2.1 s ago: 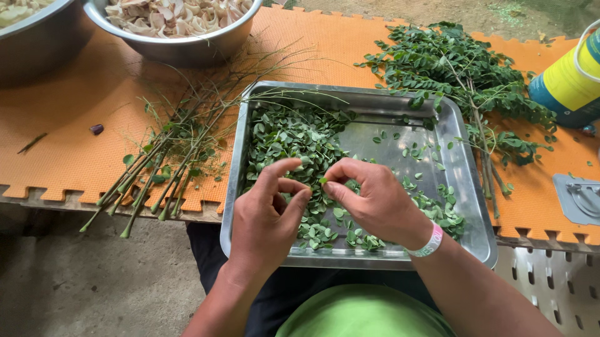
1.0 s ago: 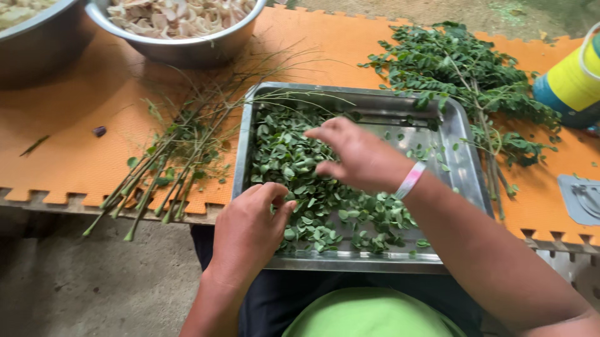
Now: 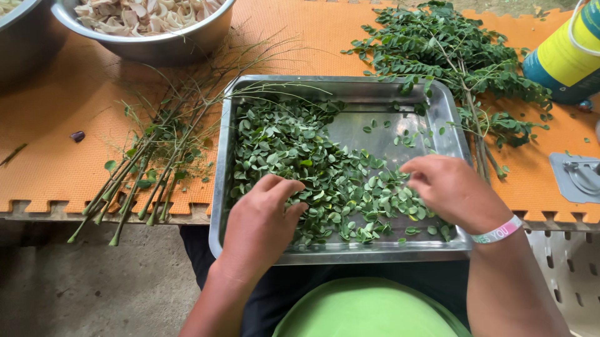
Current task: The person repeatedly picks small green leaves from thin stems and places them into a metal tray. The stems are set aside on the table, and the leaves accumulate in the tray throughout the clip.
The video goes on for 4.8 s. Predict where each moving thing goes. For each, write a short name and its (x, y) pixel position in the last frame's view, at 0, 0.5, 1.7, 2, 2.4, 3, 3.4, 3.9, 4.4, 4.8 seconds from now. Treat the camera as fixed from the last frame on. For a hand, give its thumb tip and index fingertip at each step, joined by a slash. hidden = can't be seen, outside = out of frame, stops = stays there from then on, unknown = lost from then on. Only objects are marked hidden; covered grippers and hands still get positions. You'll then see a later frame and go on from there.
left hand: (304, 206)/(300, 188) (329, 205)/(325, 193) (321, 210)/(315, 193) (326, 200)/(320, 179) (323, 199)/(316, 176) (329, 197)/(329, 189) (317, 186)/(313, 181) (322, 196)/(313, 191) (361, 207)/(354, 199) (357, 201)/(352, 198)
right hand: (408, 181)/(404, 170) (379, 209)/(387, 173) (352, 181)/(356, 174) (358, 184)/(359, 172) (348, 180)/(353, 179) (342, 201)/(347, 198) (388, 173)/(383, 160) (428, 205)/(427, 193) (398, 196)/(397, 193) (365, 204)/(367, 203)

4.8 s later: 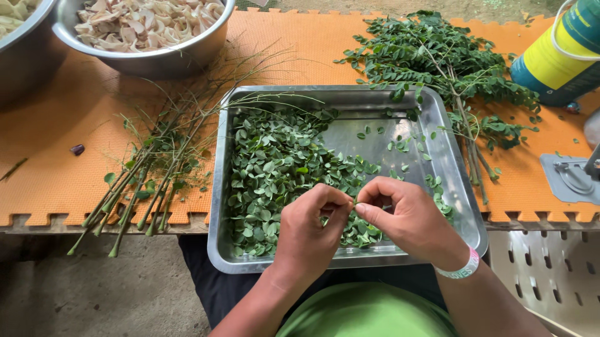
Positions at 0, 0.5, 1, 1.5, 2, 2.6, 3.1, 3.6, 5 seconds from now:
left hand: (350, 205)/(345, 202) (342, 205)/(335, 205) (278, 190)/(270, 190) (263, 192)/(257, 192) (260, 190)/(254, 191) (278, 197)/(271, 198) (302, 206)/(295, 205) (294, 205)/(287, 204) (329, 214)/(319, 174)
right hand: (358, 208)/(360, 207) (356, 200)/(354, 195) (355, 236)/(359, 225) (301, 235)/(265, 194) (339, 157)/(297, 127) (368, 197)/(367, 178) (399, 197)/(401, 164) (403, 237)/(399, 214) (343, 221)/(343, 217)

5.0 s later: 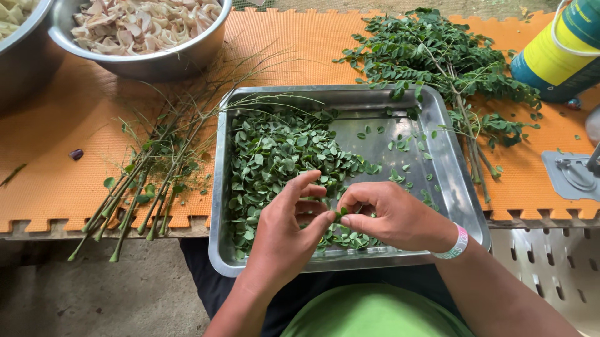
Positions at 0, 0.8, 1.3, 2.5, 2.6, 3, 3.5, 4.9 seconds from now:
left hand: (331, 214)/(320, 175) (317, 204)/(304, 172) (315, 205)/(303, 174) (305, 209)/(301, 177) (308, 214)/(305, 189) (320, 230)/(313, 216) (297, 211)/(291, 221) (328, 223)/(325, 217)
right hand: (345, 221)/(345, 217) (351, 200)/(346, 192) (346, 185)/(349, 187) (343, 184)/(344, 182) (342, 191)/(344, 188) (316, 196)/(331, 195) (339, 184)/(337, 182) (344, 211)/(340, 205)

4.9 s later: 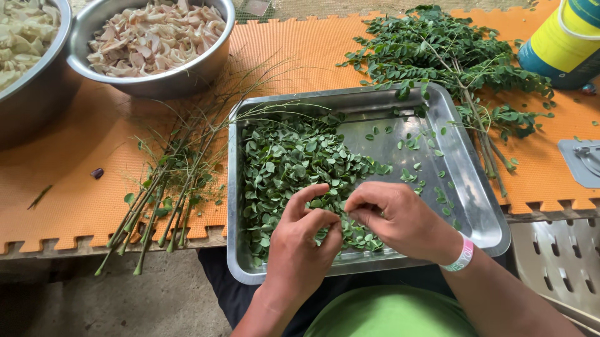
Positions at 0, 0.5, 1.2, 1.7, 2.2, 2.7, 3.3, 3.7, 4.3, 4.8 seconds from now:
leafy moringa stem: hidden hidden hidden hidden (462, 104) (441, 64) (416, 74) (330, 114) (364, 126) (320, 114)
left hand: (338, 228)/(335, 222) (247, 181)/(245, 183) (300, 202)/(257, 155) (296, 193)/(293, 148) (305, 167)/(301, 147) (390, 162)/(387, 141) (369, 188)/(356, 188) (355, 129)/(353, 122) (378, 136)/(383, 133) (332, 123)/(334, 124)
right hand: (354, 214)/(349, 209) (316, 213)/(308, 153) (342, 165)/(324, 144) (327, 184)/(306, 160) (478, 152)/(478, 129) (463, 148)/(460, 137) (444, 155)/(441, 144) (429, 161)/(425, 155) (377, 153)/(362, 148) (365, 173)/(359, 192)

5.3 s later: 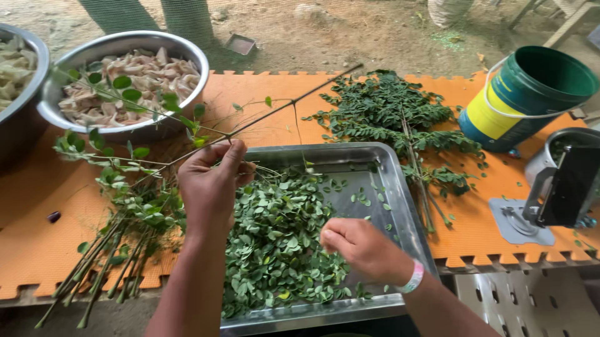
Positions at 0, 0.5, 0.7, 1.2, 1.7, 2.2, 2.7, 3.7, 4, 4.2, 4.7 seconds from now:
leafy moringa stem: (230, 137) (263, 155) (251, 151) (236, 146) (228, 149) (294, 174) (258, 193) (207, 200) (213, 203) (214, 204) (213, 194)
left hand: (236, 144)/(239, 147) (270, 164)/(273, 163) (261, 159)/(264, 161) (230, 144)/(237, 145) (226, 144)/(228, 145) (295, 191)/(291, 187) (253, 196)/(251, 199) (200, 199)/(198, 201) (206, 206)/(203, 207) (208, 203)/(205, 205) (205, 194)/(204, 198)
right hand: (327, 233)/(329, 245) (337, 171)/(330, 168) (334, 184)/(318, 194) (322, 221)/(316, 235) (333, 247)/(331, 234) (306, 184)/(301, 175) (306, 221)/(309, 222) (332, 225)/(335, 218) (338, 229)/(347, 225) (335, 236)/(331, 218) (327, 234)/(323, 229)

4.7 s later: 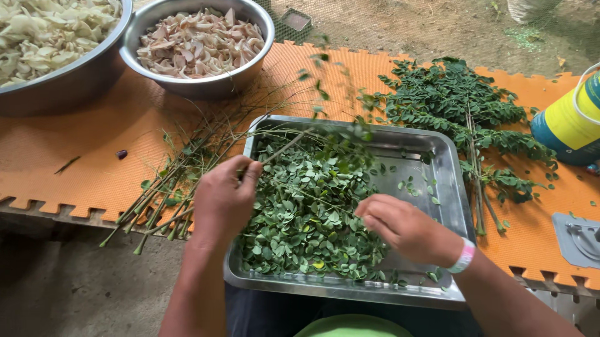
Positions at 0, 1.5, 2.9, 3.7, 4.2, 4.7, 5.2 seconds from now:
leafy moringa stem: (264, 164) (294, 182) (284, 194) (305, 195) (295, 198) (295, 201) (276, 164)
left hand: (258, 162)/(256, 167) (295, 179)/(299, 177) (275, 192)/(278, 193) (314, 198)/(298, 202) (300, 202)/(284, 209) (301, 207)/(288, 211) (279, 165)/(260, 177)
right hand: (367, 221)/(364, 217) (366, 220)/(370, 230) (397, 199)/(399, 196) (354, 213)/(360, 215) (379, 216)/(385, 221) (386, 219)/(396, 228) (397, 206)/(388, 185)

